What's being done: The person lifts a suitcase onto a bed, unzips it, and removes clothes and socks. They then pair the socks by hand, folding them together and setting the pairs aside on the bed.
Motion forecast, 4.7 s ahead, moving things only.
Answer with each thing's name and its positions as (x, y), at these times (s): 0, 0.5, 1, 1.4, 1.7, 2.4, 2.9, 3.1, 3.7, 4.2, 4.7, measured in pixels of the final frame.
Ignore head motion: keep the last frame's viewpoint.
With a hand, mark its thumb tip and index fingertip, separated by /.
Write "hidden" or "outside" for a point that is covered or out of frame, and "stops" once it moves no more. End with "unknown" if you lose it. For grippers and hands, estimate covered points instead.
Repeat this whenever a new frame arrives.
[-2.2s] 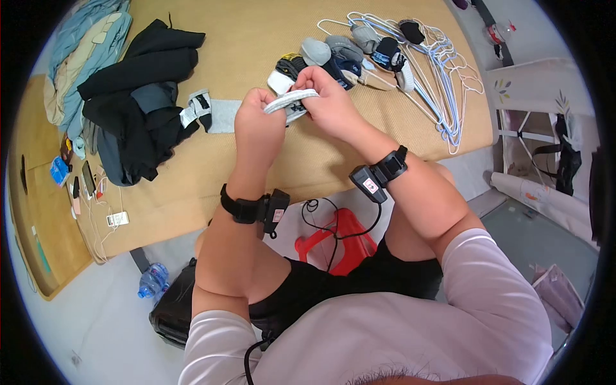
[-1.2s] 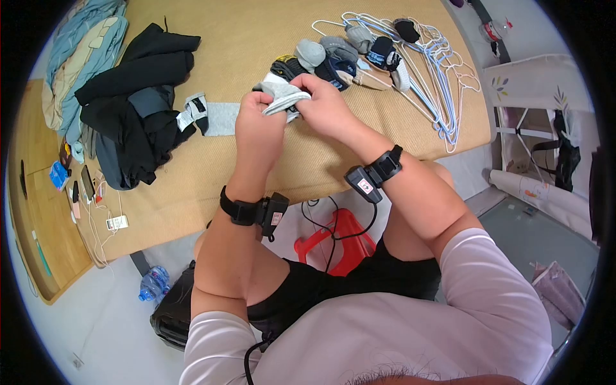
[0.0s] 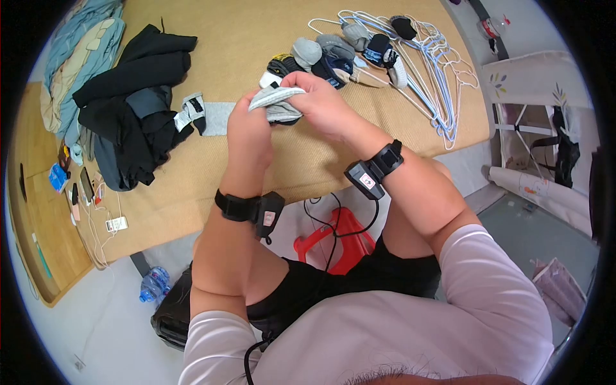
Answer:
gray sock with navy toe and heel: (276, 103) (279, 100) (267, 90) (270, 89) (281, 85) (269, 81) (280, 82) (282, 82) (276, 91) (273, 100) (286, 121)
left hand: (265, 101)/(267, 89) (263, 92)/(283, 83) (260, 85)/(271, 81) (256, 88)/(263, 83) (244, 97)/(245, 95) (201, 88)/(209, 85) (233, 83)/(238, 86) (229, 85)/(233, 89) (221, 87)/(231, 70) (219, 101)/(227, 82) (236, 123)/(229, 118)
right hand: (288, 98)/(280, 91) (286, 93)/(285, 91) (283, 88)/(285, 95) (307, 65)/(300, 69) (320, 57)/(309, 59) (334, 47)/(322, 52) (337, 42)/(331, 48) (339, 41)/(333, 47) (325, 102)/(323, 103) (321, 94)/(326, 93) (334, 101)/(341, 96)

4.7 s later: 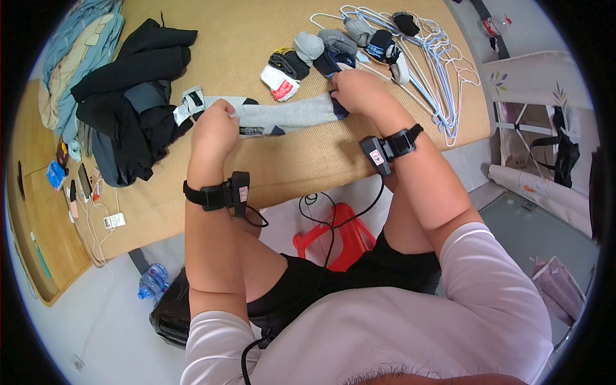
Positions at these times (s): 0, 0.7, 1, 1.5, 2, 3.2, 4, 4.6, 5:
gray sock with navy toe and heel: (287, 116) (283, 118) (304, 121) stops
gray sock with navy toe and heel: (216, 102) (206, 106) (205, 96) (239, 108) (252, 92) (285, 95) (275, 87) (285, 97) (285, 97)
left hand: (236, 117)/(229, 112) (233, 116)/(234, 110) (196, 94)/(204, 88) (196, 89)/(215, 69) (198, 77)/(209, 73) (291, 97)/(290, 95) (298, 103)/(289, 102) (281, 104)/(274, 95) (282, 96)/(278, 84)
right hand: (336, 95)/(342, 91) (311, 122)/(314, 120) (311, 121)/(314, 117) (301, 93)/(277, 85) (299, 97)/(289, 88) (293, 94)/(292, 85) (294, 101)/(295, 88) (288, 97)/(287, 85) (295, 99)/(295, 91)

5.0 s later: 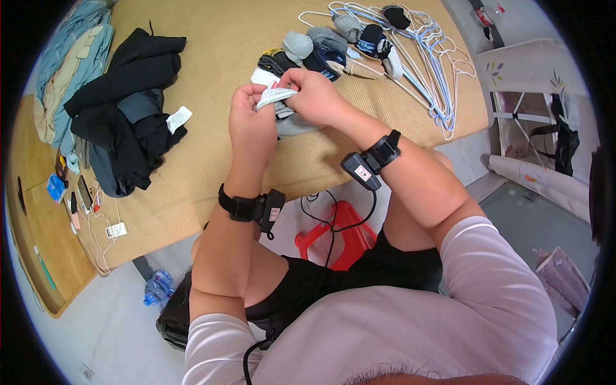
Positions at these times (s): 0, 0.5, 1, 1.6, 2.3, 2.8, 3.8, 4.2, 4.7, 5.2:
gray sock with navy toe and heel: (275, 99) (271, 100) (278, 96) (268, 98) (268, 100) (262, 91) (273, 70) (265, 78) (273, 89) (282, 114)
left hand: (272, 98)/(267, 87) (267, 108)/(261, 97) (277, 100)/(264, 86) (258, 103)/(262, 89) (253, 85)/(275, 79) (254, 83)/(266, 77) (218, 92)/(225, 88) (195, 87)/(204, 80) (205, 89)/(213, 93) (224, 94)/(236, 90)
right hand: (285, 101)/(285, 93) (277, 100)/(278, 85) (287, 90)/(287, 82) (279, 91)/(276, 79) (278, 99)/(280, 100) (282, 74)/(284, 85) (322, 36)/(314, 42) (332, 33)/(323, 39) (324, 44)/(331, 50) (334, 86)/(344, 81)

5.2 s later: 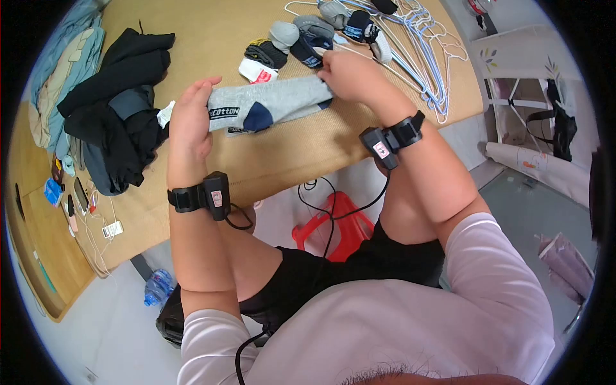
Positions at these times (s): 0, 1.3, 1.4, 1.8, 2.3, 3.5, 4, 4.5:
gray sock with navy toe and heel: (269, 101) (304, 122) (305, 120) (270, 83) (273, 97) (271, 129) (289, 121) (294, 125)
left hand: (210, 83)/(222, 79) (276, 106)/(280, 105) (277, 105)/(280, 104) (232, 92)/(231, 86) (245, 125)/(247, 114) (258, 109)/(268, 107) (253, 110)/(255, 117) (271, 114)/(283, 117)
right hand: (321, 71)/(331, 66) (290, 91)/(290, 96) (288, 93)/(287, 97) (311, 82)/(312, 77) (317, 88)/(314, 84) (293, 125)/(284, 110) (293, 94)/(286, 98) (295, 95)/(287, 103)

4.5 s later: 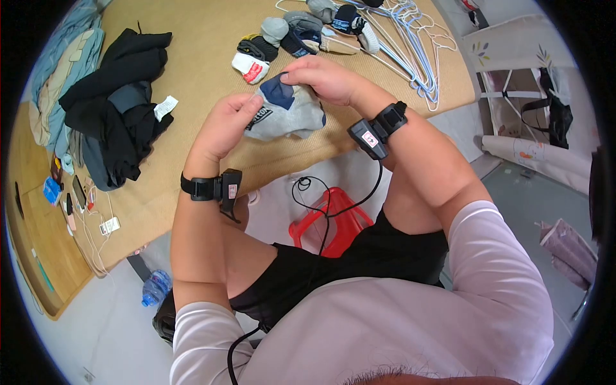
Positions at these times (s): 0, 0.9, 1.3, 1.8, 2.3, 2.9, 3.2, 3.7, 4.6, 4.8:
gray sock with navy toe and heel: (283, 110) (277, 112) (278, 112) (275, 103) (276, 101) (268, 100) (269, 102) (266, 101) (260, 95) (258, 99)
left hand: (261, 99)/(272, 103) (257, 96)/(265, 103) (252, 99)/(260, 100) (240, 111)/(240, 96) (236, 106)/(226, 98) (215, 122)/(213, 112) (237, 132)/(223, 132) (229, 133)/(225, 126) (212, 118)/(209, 114) (213, 120)/(211, 116)
right hand: (283, 81)/(276, 90) (276, 81)/(272, 82) (278, 72)/(266, 86) (287, 92)/(288, 89) (301, 86)/(309, 79) (313, 96)/(311, 90) (309, 95)/(308, 88) (314, 102)/(310, 94) (317, 81)/(310, 74) (316, 83)/(309, 75)

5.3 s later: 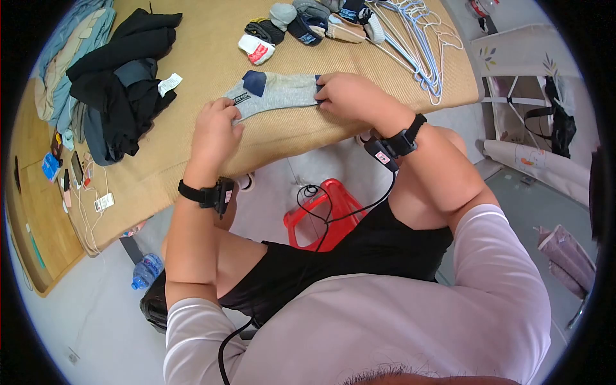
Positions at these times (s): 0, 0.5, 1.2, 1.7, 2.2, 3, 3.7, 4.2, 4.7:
gray sock with navy toe and heel: (277, 102) (274, 100) (268, 92) (278, 94) (276, 102) stops
folded white socks with red logo: (256, 49) (256, 49) (256, 49) (256, 49) (256, 46) (236, 53) (246, 48) (247, 57) (242, 55)
left hand: (240, 123)/(236, 115) (259, 88)/(240, 78) (245, 78)/(236, 75) (245, 87)/(235, 85) (264, 67)/(263, 49) (238, 56)/(241, 62) (238, 60)/(233, 56) (233, 54)/(230, 49) (219, 52)/(225, 49)
right hand: (328, 104)/(325, 98) (293, 93)/(296, 74) (289, 88)/(290, 77) (307, 85)/(319, 77) (288, 60)/(302, 55) (253, 61)/(254, 56) (256, 49)/(261, 43) (256, 55)/(255, 48) (263, 44)/(262, 42)

